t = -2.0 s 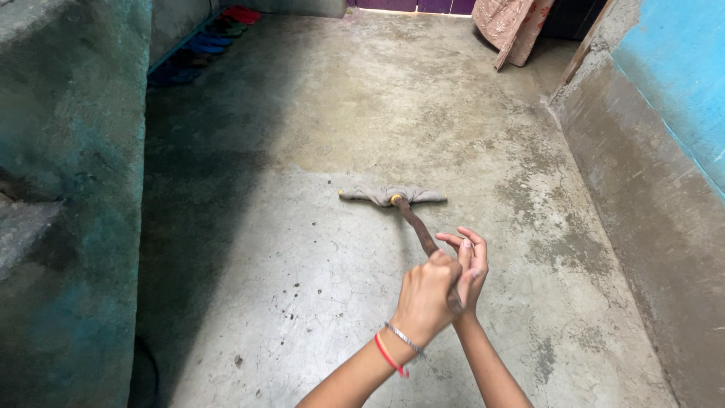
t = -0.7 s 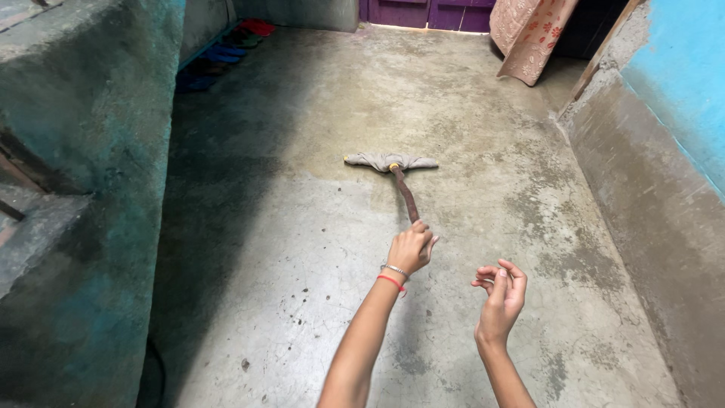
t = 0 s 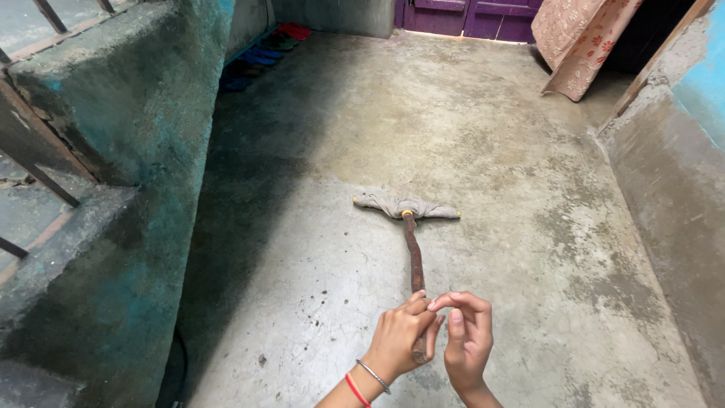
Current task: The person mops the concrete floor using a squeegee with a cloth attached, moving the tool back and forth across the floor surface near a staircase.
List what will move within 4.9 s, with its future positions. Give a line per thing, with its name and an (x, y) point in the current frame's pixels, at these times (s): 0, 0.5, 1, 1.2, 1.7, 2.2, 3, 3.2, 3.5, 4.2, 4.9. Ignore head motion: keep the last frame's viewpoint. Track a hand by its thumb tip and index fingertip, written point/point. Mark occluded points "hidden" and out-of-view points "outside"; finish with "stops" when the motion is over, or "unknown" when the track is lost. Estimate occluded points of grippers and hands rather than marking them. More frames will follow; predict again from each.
wooden-handled squeegee wrapped in grey cloth: (409, 222) (409, 190) (401, 181) (399, 195) (385, 236) (383, 197) (368, 218) (360, 237) (351, 228) (351, 179) (306, 234)
left hand: (437, 321)/(434, 322) (437, 269)/(431, 271) (422, 254)/(415, 253) (421, 266)/(415, 265) (444, 383)/(415, 370) (411, 280)/(403, 280) (402, 295)/(398, 292) (393, 318)/(392, 314) (381, 311)/(380, 307) (377, 239)/(376, 234) (330, 324)/(328, 316)
right hand: (454, 313)/(455, 299) (479, 303)/(479, 291) (489, 303)/(486, 293) (453, 283)/(458, 259) (383, 300)/(397, 297) (380, 244)/(389, 251) (364, 255)/(383, 269) (355, 271)/(377, 289) (352, 268)/(370, 289) (357, 220)/(366, 225) (309, 278)/(329, 291)

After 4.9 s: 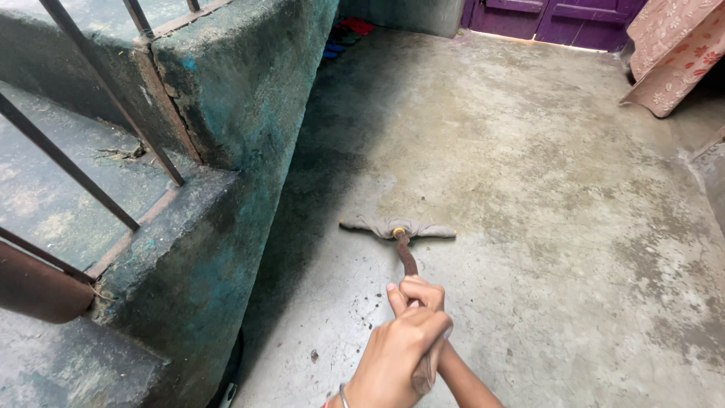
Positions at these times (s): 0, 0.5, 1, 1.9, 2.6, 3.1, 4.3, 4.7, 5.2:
wooden-handled squeegee wrapped in grey cloth: (402, 240) (393, 209) (389, 182) (432, 241) (382, 220) (364, 235) (375, 222) (382, 206) (366, 262)
left hand: (437, 346)/(436, 336) (419, 291)/(420, 284) (398, 236)/(397, 232) (472, 345)/(469, 338) (393, 301)/(395, 294) (371, 298)/(378, 292) (370, 254)/(375, 250) (378, 244)/(383, 236) (374, 286)/(381, 275)
right hand: (393, 287)/(415, 304) (386, 257)/(400, 272) (377, 220)/(386, 225) (412, 308)/(425, 310) (371, 267)/(383, 269) (359, 260)/(371, 266) (386, 280)/(397, 249) (411, 295)/(419, 267) (373, 279)/(388, 243)

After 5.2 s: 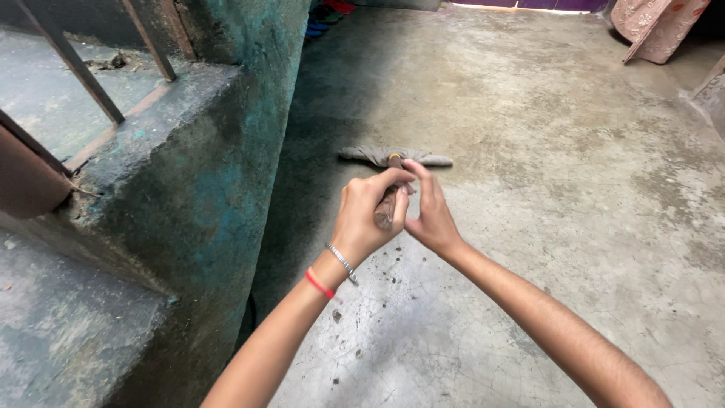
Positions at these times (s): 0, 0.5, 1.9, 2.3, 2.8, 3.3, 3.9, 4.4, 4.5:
wooden-handled squeegee wrapped in grey cloth: (394, 163) (395, 175) (457, 218) (467, 181) (455, 142) (457, 187) (530, 163) (608, 226) (649, 239)
left hand: (405, 190)/(412, 177) (401, 234)/(410, 223) (494, 310)/(518, 277) (473, 276)/(489, 257) (496, 235)/(501, 218) outside/(522, 406) (598, 288)/(564, 286) outside outside
right hand: (393, 209)/(409, 162) (374, 220)/(381, 207) (409, 253)/(431, 264) (427, 216)/(450, 236) (454, 200)/(468, 206) (464, 288)/(488, 317) (512, 226)/(529, 238) (576, 319)/(618, 346) (614, 331)/(651, 358)

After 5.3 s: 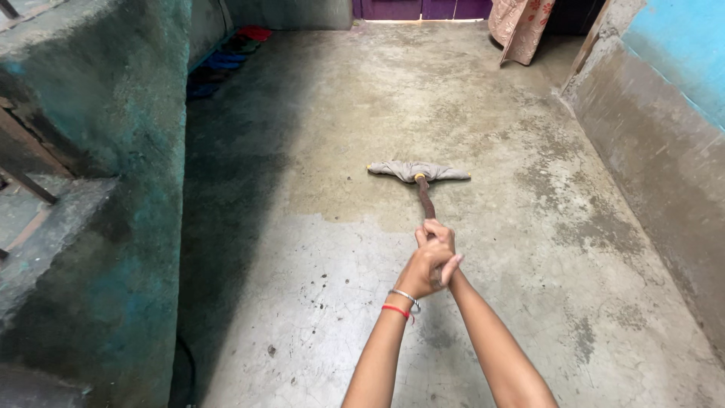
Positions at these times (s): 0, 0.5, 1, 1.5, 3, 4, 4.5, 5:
wooden-handled squeegee wrapped in grey cloth: (423, 186) (442, 212) (484, 245) (466, 181) (518, 187) (553, 260) (536, 197) (550, 210)
left hand: (457, 257)/(444, 265) (480, 309)/(465, 322) (545, 384)/(516, 396) (502, 262)/(492, 270) (541, 259)/(533, 258) outside/(637, 399) (569, 272)/(555, 263) (606, 293)/(614, 273)
right hand: (417, 227)/(430, 234) (431, 264)/(450, 279) (472, 323)/(494, 332) (458, 237)/(469, 244) (501, 221)/(512, 226) (566, 307)/(591, 326) (520, 227)/(531, 238) (536, 245)/(540, 242)

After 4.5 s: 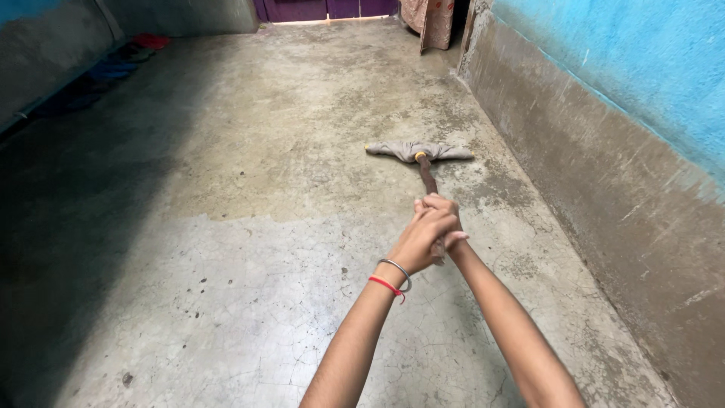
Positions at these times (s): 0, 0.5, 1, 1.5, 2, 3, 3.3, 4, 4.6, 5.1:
wooden-handled squeegee wrapped in grey cloth: (424, 164) (441, 177) (510, 241) (528, 228) (496, 164) (564, 251) (555, 232) (516, 188) (549, 276) (424, 270)
left hand: (463, 240)/(450, 233) (501, 255)/(506, 232) (666, 393)/(680, 343) outside/(707, 367) (556, 291)/(572, 272) outside outside (598, 265)/(606, 258) outside outside
right hand: (418, 202)/(431, 212) (441, 221)/(445, 217) (552, 295)/(557, 286) (587, 305)/(599, 289) (508, 233)/(516, 226) (645, 307)/(644, 317) (634, 308)/(633, 305) (531, 235)/(514, 235) (535, 352)/(569, 349) (469, 394)/outside

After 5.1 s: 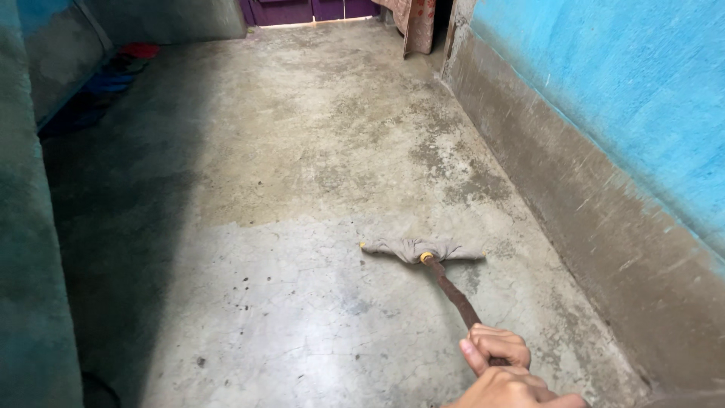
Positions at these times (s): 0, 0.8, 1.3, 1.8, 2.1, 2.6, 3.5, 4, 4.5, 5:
wooden-handled squeegee wrapped in grey cloth: (434, 266) (415, 186) (353, 210) (295, 218) (308, 217) (303, 228) (262, 240) (247, 222) (215, 274) (197, 221)
left hand: outside/(552, 403) (464, 282)/(470, 275) (371, 357)/(370, 353) (319, 403)/(313, 397) (325, 358)/(334, 346) (320, 346)/(333, 333) (278, 396)/(292, 384) (246, 351)/(253, 341) outside (224, 335)/(233, 325)
right hand: (466, 340)/(494, 360) (427, 258)/(435, 241) (350, 298)/(362, 313) (279, 318)/(290, 336) (313, 295)/(325, 305) (344, 292)/(324, 309) (283, 329)/(284, 335) (265, 298)/(261, 307) (229, 395)/(223, 394) (237, 296)/(234, 302)

